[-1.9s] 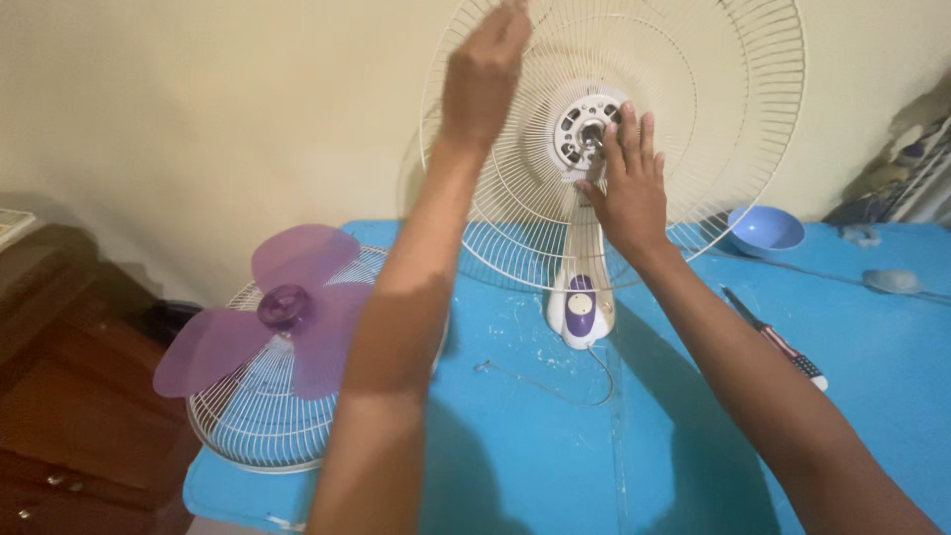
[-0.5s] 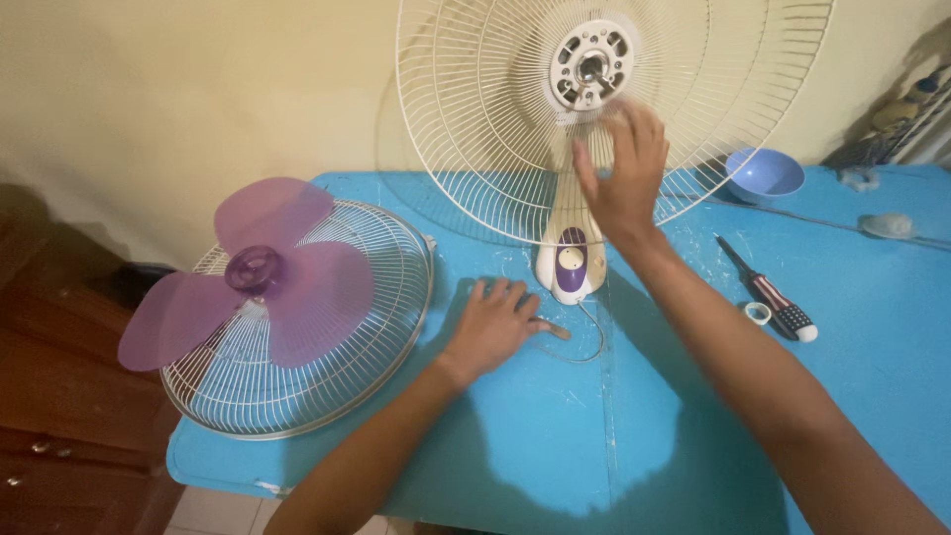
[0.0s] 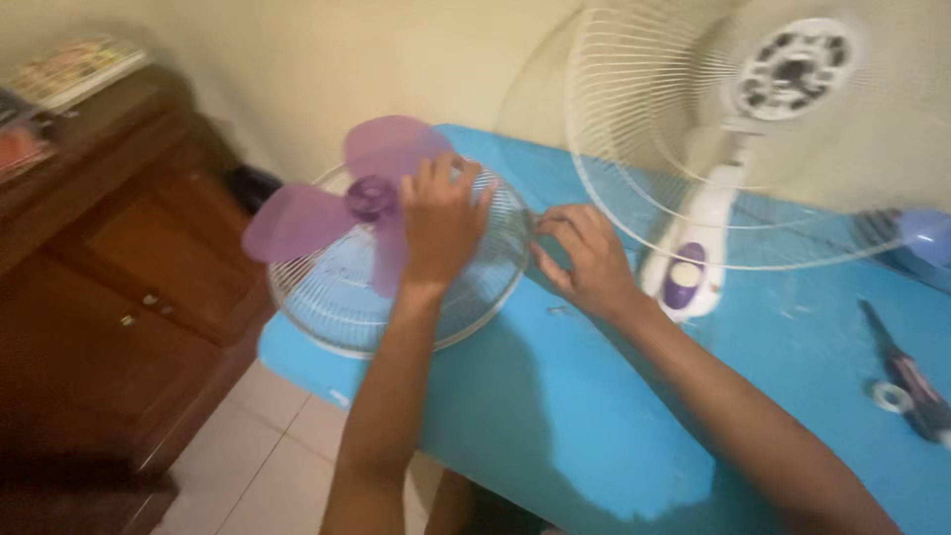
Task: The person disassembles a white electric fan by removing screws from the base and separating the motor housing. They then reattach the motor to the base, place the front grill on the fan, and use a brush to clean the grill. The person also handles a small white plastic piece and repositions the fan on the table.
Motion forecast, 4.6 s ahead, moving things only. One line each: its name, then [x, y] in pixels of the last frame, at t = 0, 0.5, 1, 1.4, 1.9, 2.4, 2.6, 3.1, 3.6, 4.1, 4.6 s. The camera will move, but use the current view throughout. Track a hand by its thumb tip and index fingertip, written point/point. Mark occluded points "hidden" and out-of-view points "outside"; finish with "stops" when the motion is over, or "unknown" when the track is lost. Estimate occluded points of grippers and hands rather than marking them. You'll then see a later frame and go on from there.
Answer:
purple fan blade: [370, 199] [370, 206] [383, 201] [400, 180] stops
small white plastic ring: [892, 397] [892, 397] [892, 397] [892, 397] [892, 397] [892, 397] [914, 374] [748, 320] [708, 325] [693, 312] [699, 311]
off-white plastic lock nut: outside outside outside outside outside outside outside outside [790, 292] [767, 304] [767, 308]
left hand: [491, 193]/[475, 176] [385, 226]/[353, 196] [456, 182]/[435, 165] [805, 349]/[803, 317] outside [932, 409]/[937, 391] [922, 379]/[934, 372] [765, 332]/[781, 297] [719, 340]/[717, 295] [709, 321]/[711, 296] [708, 319]/[709, 301]
right hand: [536, 252]/[543, 231] [452, 264]/[459, 227] [549, 283]/[550, 261] [836, 317]/[841, 308] outside outside outside outside [759, 328]/[765, 291] [736, 334]/[741, 297] [727, 340]/[745, 293]

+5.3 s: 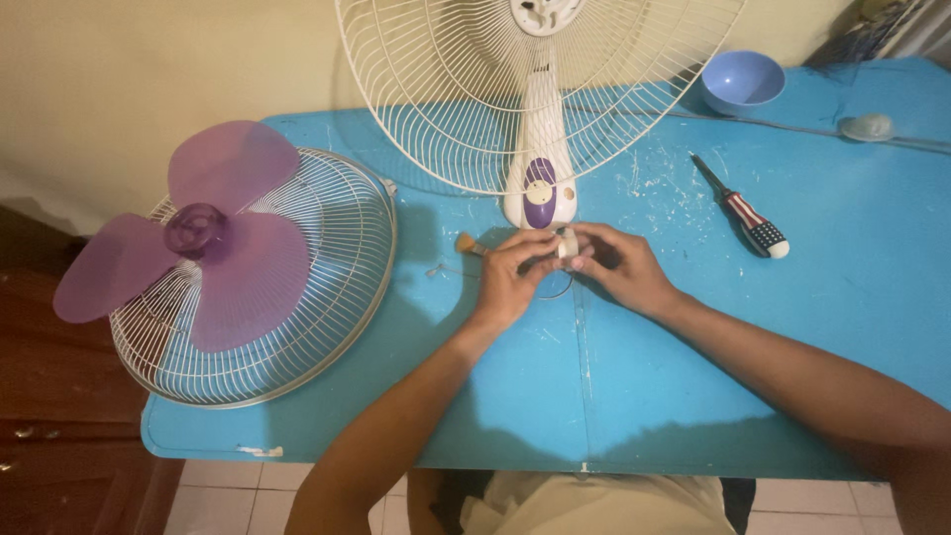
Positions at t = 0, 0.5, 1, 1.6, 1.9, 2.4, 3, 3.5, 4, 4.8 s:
small white plastic ring: [562, 245] [555, 244] [550, 245] [550, 246] [549, 247] [538, 246] [547, 248] [546, 254] [541, 243] [547, 249]
right hand: [572, 263]/[567, 226] [571, 268]/[559, 236] [569, 263]/[564, 222] [579, 268]/[562, 234] [572, 270]/[565, 226] [585, 249]/[563, 254] [590, 237]/[567, 247] [589, 246]/[561, 232] [587, 241]/[563, 245] [563, 274]/[549, 241]

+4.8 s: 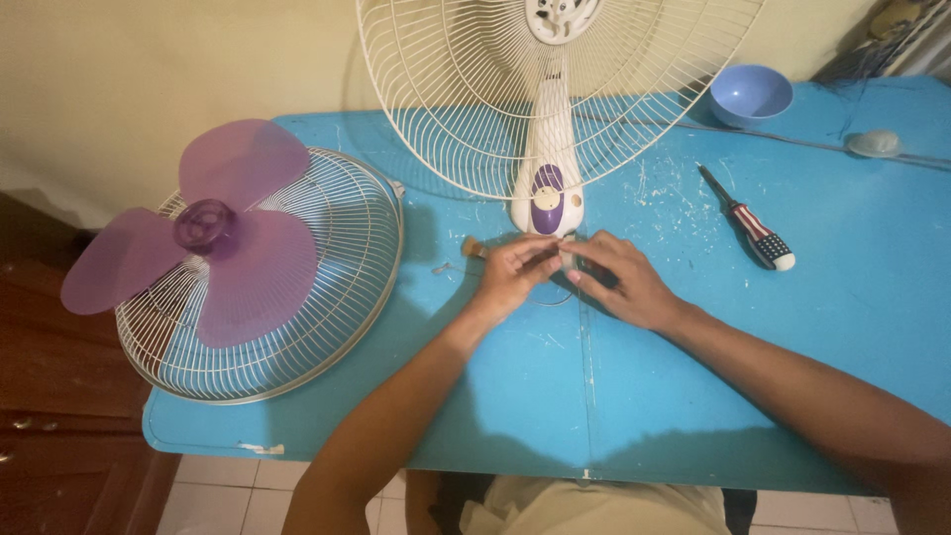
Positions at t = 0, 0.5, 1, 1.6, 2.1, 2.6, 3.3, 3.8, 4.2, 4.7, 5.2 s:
white wire rear fan grill: [559, 48] [559, 48] [559, 48] [559, 48] [559, 48] outside outside outside outside outside outside
off-white plastic lock nut: [568, 253] [575, 259] [564, 249] [571, 253] [588, 245] outside outside outside outside outside outside
left hand: [556, 264]/[560, 240] [566, 273]/[572, 247] [552, 259]/[556, 241] [561, 265]/[566, 242] [569, 269]/[566, 244] [380, 69]/[355, 19] [358, 50]/outside [366, 61]/outside [361, 63]/[333, 4] [360, 77]/[321, 21] [400, 40]/[315, 1]
right hand: [571, 279]/[558, 246] [565, 286]/[571, 258] [570, 298]/[570, 271] [569, 280]/[572, 247] [578, 267]/[593, 231] outside outside outside outside outside outside

